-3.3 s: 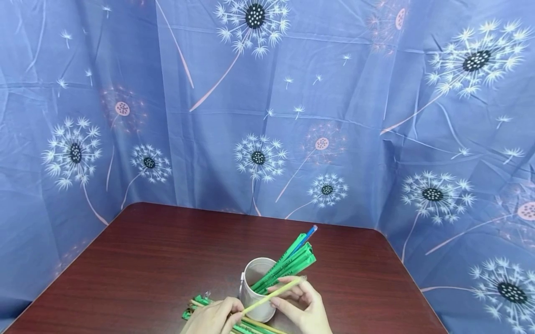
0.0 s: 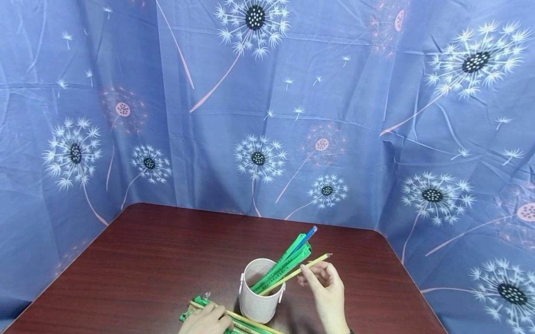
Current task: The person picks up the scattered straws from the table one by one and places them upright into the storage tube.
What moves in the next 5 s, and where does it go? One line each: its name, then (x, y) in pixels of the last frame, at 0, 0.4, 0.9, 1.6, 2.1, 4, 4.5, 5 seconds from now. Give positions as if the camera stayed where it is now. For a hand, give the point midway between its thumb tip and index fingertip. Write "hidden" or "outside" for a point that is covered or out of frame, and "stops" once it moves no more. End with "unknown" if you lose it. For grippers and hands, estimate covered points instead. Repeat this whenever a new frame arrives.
green paper-wrapped straw: hidden hidden (255, 320) (263, 300) (272, 294) (291, 272) (288, 276) (289, 278)
left hand: (232, 333) (230, 333) (242, 323) (250, 318) (250, 321) unknown
right hand: (309, 268) (305, 275) (298, 285) (276, 298) (287, 286) (305, 267) (295, 273) (293, 280)

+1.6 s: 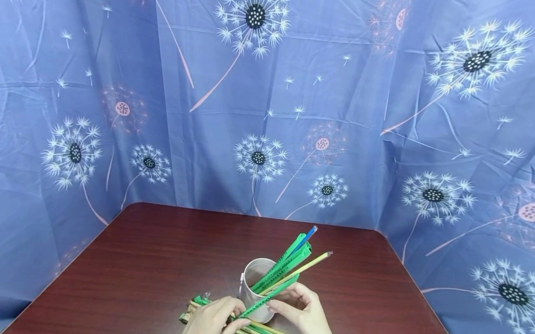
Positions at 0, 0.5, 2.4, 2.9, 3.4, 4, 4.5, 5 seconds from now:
green paper-wrapped straw: (263, 301) (273, 295) (291, 272) (288, 276) stops
brown paper-wrapped straw: hidden hidden hidden hidden hidden (261, 301) (265, 297) (270, 291)
right hand: (276, 299) (287, 286) (305, 267) (295, 273) (293, 280) (282, 292) (265, 301) (274, 291)

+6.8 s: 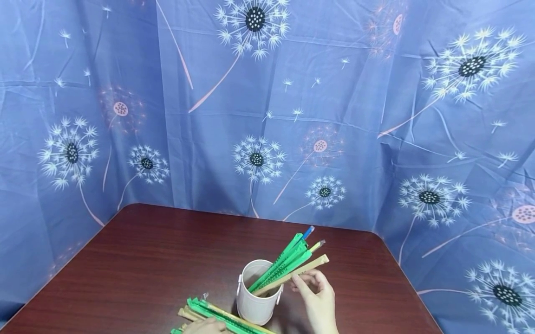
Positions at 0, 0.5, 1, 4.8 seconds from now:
brown paper-wrapped straw: (291, 276) (284, 279) (286, 279) (280, 272)
right hand: (300, 276) (286, 283) (291, 282) (290, 277)

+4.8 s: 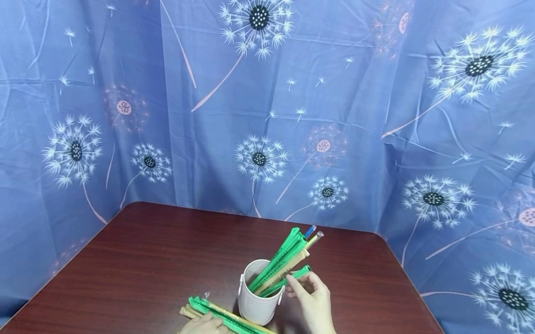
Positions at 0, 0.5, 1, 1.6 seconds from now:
brown paper-wrapped straw: hidden hidden (255, 325) (261, 308)
right hand: (292, 277) (291, 283) (289, 291) (270, 299)

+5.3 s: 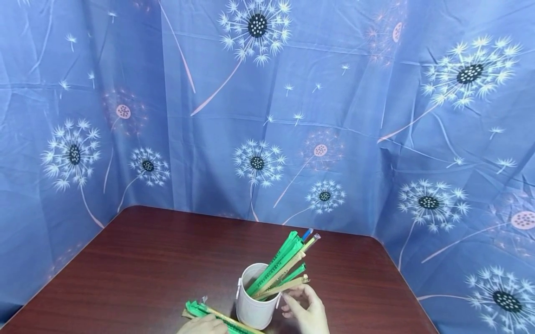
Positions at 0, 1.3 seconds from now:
left hand: outside (243, 323)
right hand: (289, 294) (262, 312)

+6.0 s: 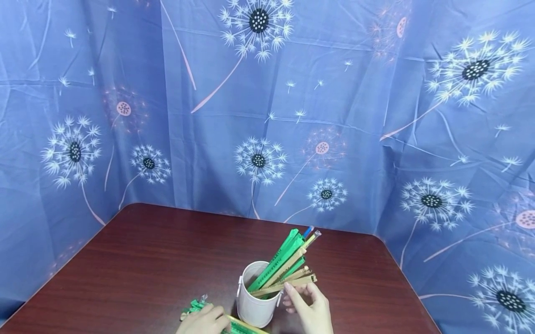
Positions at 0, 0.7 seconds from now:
brown paper-wrapped straw: (285, 286) (270, 290)
right hand: (292, 289) (265, 308)

